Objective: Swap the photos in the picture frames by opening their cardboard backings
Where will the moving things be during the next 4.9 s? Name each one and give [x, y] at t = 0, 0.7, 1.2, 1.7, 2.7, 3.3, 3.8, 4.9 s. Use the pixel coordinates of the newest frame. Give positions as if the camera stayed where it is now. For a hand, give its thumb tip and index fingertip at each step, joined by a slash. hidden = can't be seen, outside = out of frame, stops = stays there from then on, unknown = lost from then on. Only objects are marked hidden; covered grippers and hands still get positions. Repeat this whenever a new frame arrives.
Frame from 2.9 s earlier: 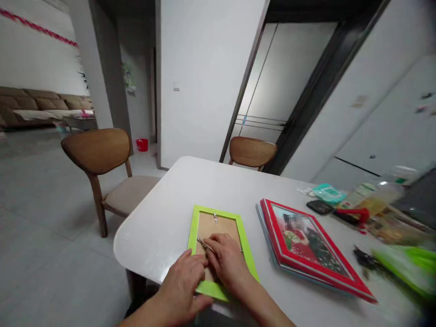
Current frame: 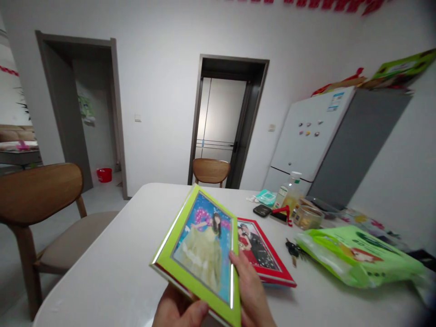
lime green picture frame: [203, 250] [252, 244] [184, 222] [167, 219] [167, 219] [187, 240] [179, 309] [174, 304]
light brown cardboard backing: hidden hidden hidden hidden hidden hidden [180, 304] [176, 294]
photo of a girl in a yellow dress with paper insert: [204, 247] [251, 242] [184, 220] [165, 218] [165, 218] hidden hidden hidden
red picture frame: [259, 248] [256, 275] [183, 243] [174, 221] stops
red and silver stacked frames with purple family photo: [230, 268] [253, 281] [182, 247] [172, 242] stops
left hand: [208, 302]/[205, 268] [238, 285]/[230, 250] [162, 246]/[161, 226] [154, 219]/[142, 199] [151, 211]/[164, 240] [175, 277]/[175, 263] unknown
right hand: [227, 248]/[222, 237] [268, 245]/[265, 249] [203, 223]/[204, 221] [187, 216]/[199, 197] [179, 210]/[179, 235] [206, 236]/[204, 228] [204, 289]/[207, 263] [151, 296]/[149, 301]

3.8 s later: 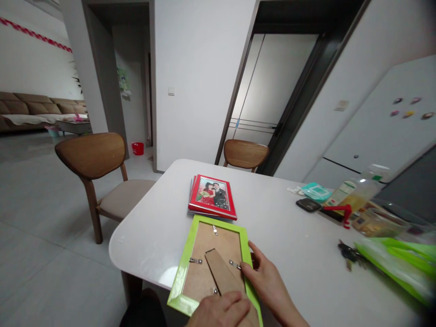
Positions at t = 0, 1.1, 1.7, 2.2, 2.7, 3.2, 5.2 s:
lime green picture frame: [215, 268] [215, 265] [211, 269] [213, 267] [213, 264] [230, 270] [230, 270]
light brown cardboard backing: [216, 264] [215, 256] [209, 264] [210, 262] [212, 259] [197, 247] [158, 241]
right hand: [243, 260]/[244, 239] [193, 252]/[191, 255] [208, 240]/[203, 232] [210, 289]/[204, 285] [217, 282]/[204, 264] [211, 265]/[202, 247] [256, 241]/[251, 228]

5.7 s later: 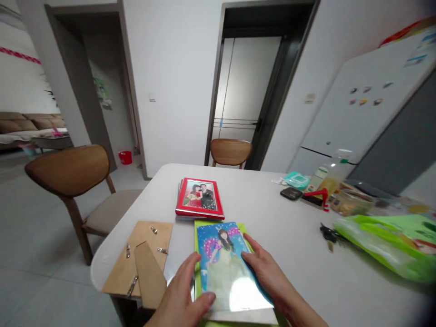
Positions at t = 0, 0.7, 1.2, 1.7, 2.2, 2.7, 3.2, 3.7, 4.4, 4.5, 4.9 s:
lime green picture frame: [228, 271] [228, 271] [228, 271] [224, 273] [220, 271] [220, 271] [220, 271] [215, 268] [215, 268] [213, 269] [208, 266]
light brown cardboard backing: [142, 259] [142, 259] [142, 259] [142, 259] [141, 258] [186, 269] [224, 272] [217, 265] [217, 265] [217, 266] [212, 259]
photo of a girl in a yellow dress with paper insert: [230, 266] [225, 267] [220, 267] [215, 270] [220, 271] [220, 271] [220, 271] hidden hidden hidden hidden
left hand: [208, 298]/[200, 258] outside/[216, 277] outside/[216, 295] outside/[205, 313] [123, 294]/[128, 267] [172, 292]/[180, 259] outside/[207, 273] outside/[210, 307] outside/[206, 308] outside/[207, 309] outside/[203, 305]
right hand: [242, 250]/[240, 232] [242, 256]/[238, 231] [234, 257]/[233, 237] [245, 306]/[235, 268] [136, 309]/[139, 270] [182, 314]/[176, 277] [249, 305]/[227, 279] [236, 293]/[220, 273] [238, 266]/[231, 255] [231, 268]/[224, 256] [202, 269]/[191, 260]

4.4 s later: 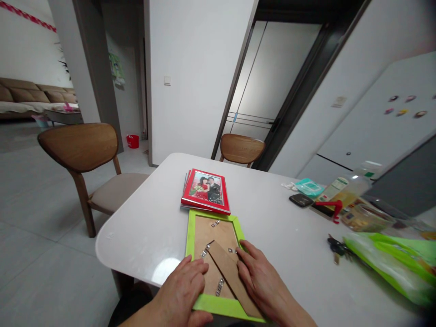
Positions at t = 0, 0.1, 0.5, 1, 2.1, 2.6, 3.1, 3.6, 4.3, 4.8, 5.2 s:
lime green picture frame: [219, 261] [217, 262] [214, 258] [213, 260] [212, 261] [219, 264] [287, 254] [276, 238] stops
photo of a girl in a yellow dress with paper insert: hidden hidden hidden hidden hidden hidden [288, 252] [276, 236] stops
red picture frame: [206, 189] [206, 189] [206, 189] [206, 189] [206, 189] [206, 189] [206, 189] [207, 189] [210, 223] [210, 262] [210, 261]
brown cardboard backing: hidden hidden hidden hidden hidden hidden hidden hidden [215, 226] [210, 259] [210, 259]
left hand: [210, 326]/[205, 296] [210, 326]/[206, 297] [205, 323]/[203, 293] [205, 323]/[200, 297] [196, 326]/[195, 303] [207, 310]/[205, 300] [282, 305]/[247, 240] [225, 223]/[229, 204] [205, 243]/[186, 208] [185, 310]/[182, 257] [187, 263]/[188, 233]
right hand: [240, 262]/[234, 250] [233, 263]/[227, 250] [204, 259]/[194, 248] [211, 263]/[198, 254] [210, 222]/[211, 227] [239, 227]/[236, 227] unknown

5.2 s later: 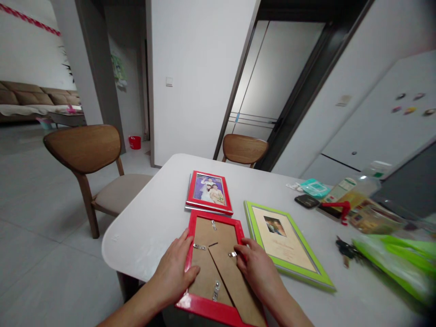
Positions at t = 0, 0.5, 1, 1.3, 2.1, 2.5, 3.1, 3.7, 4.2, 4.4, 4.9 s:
red picture frame: [218, 264] [220, 264] [216, 265] [216, 262] [219, 274] [218, 265] [228, 265] stops
brown cardboard backing: [218, 262] [220, 260] [213, 263] [210, 258] [203, 249] [157, 244] [139, 245] stops
wedding couple photo with white backing sheet: hidden hidden hidden hidden [231, 242] [231, 242] [226, 255] [183, 252] [185, 253] [184, 245] [232, 261]
left hand: [194, 266]/[194, 235] [190, 263]/[193, 236] [191, 264]/[193, 236] [191, 263]/[193, 237] [191, 236]/[193, 234] [151, 227]/[151, 222] [242, 318]/[231, 251] [160, 260]/[160, 234] [177, 297]/[192, 256] [177, 278]/[194, 244] [204, 260]/[197, 232]
right hand: [240, 253]/[233, 251] [198, 242]/[195, 247] [215, 231]/[210, 223] [220, 291]/[209, 286] [221, 256]/[216, 239] [247, 266]/[247, 247] [253, 254]/[259, 230] [254, 263]/[256, 249] [202, 243]/[201, 231] [201, 231]/[196, 221] [250, 247]/[242, 232]

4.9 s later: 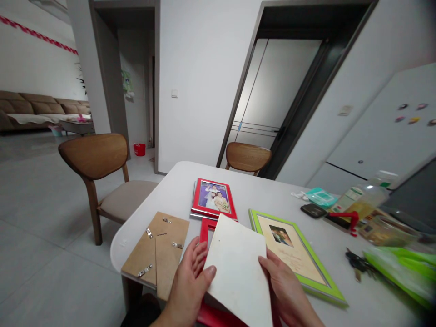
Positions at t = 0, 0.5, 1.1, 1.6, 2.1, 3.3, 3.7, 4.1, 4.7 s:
brown cardboard backing: [159, 249] [159, 249] [165, 248] [166, 250] [239, 272] [230, 268] [223, 272] [225, 265] [220, 268]
wedding couple photo with white backing sheet: [238, 269] [235, 272] [227, 269] [233, 273] hidden hidden hidden hidden hidden
left hand: [211, 267]/[203, 239] [211, 307]/[211, 268] [146, 290]/[155, 251] [149, 280]/[151, 252] [230, 323]/[225, 277] outside/[213, 301] outside/[213, 302] outside/[211, 306] outside/[210, 305]
right hand: [256, 255]/[247, 241] [248, 251]/[240, 239] [218, 261]/[217, 246] [173, 286]/[172, 246] [263, 318]/[248, 284] [250, 274]/[244, 268] [250, 278]/[245, 267] [232, 322]/[220, 304] [228, 309]/[219, 285]

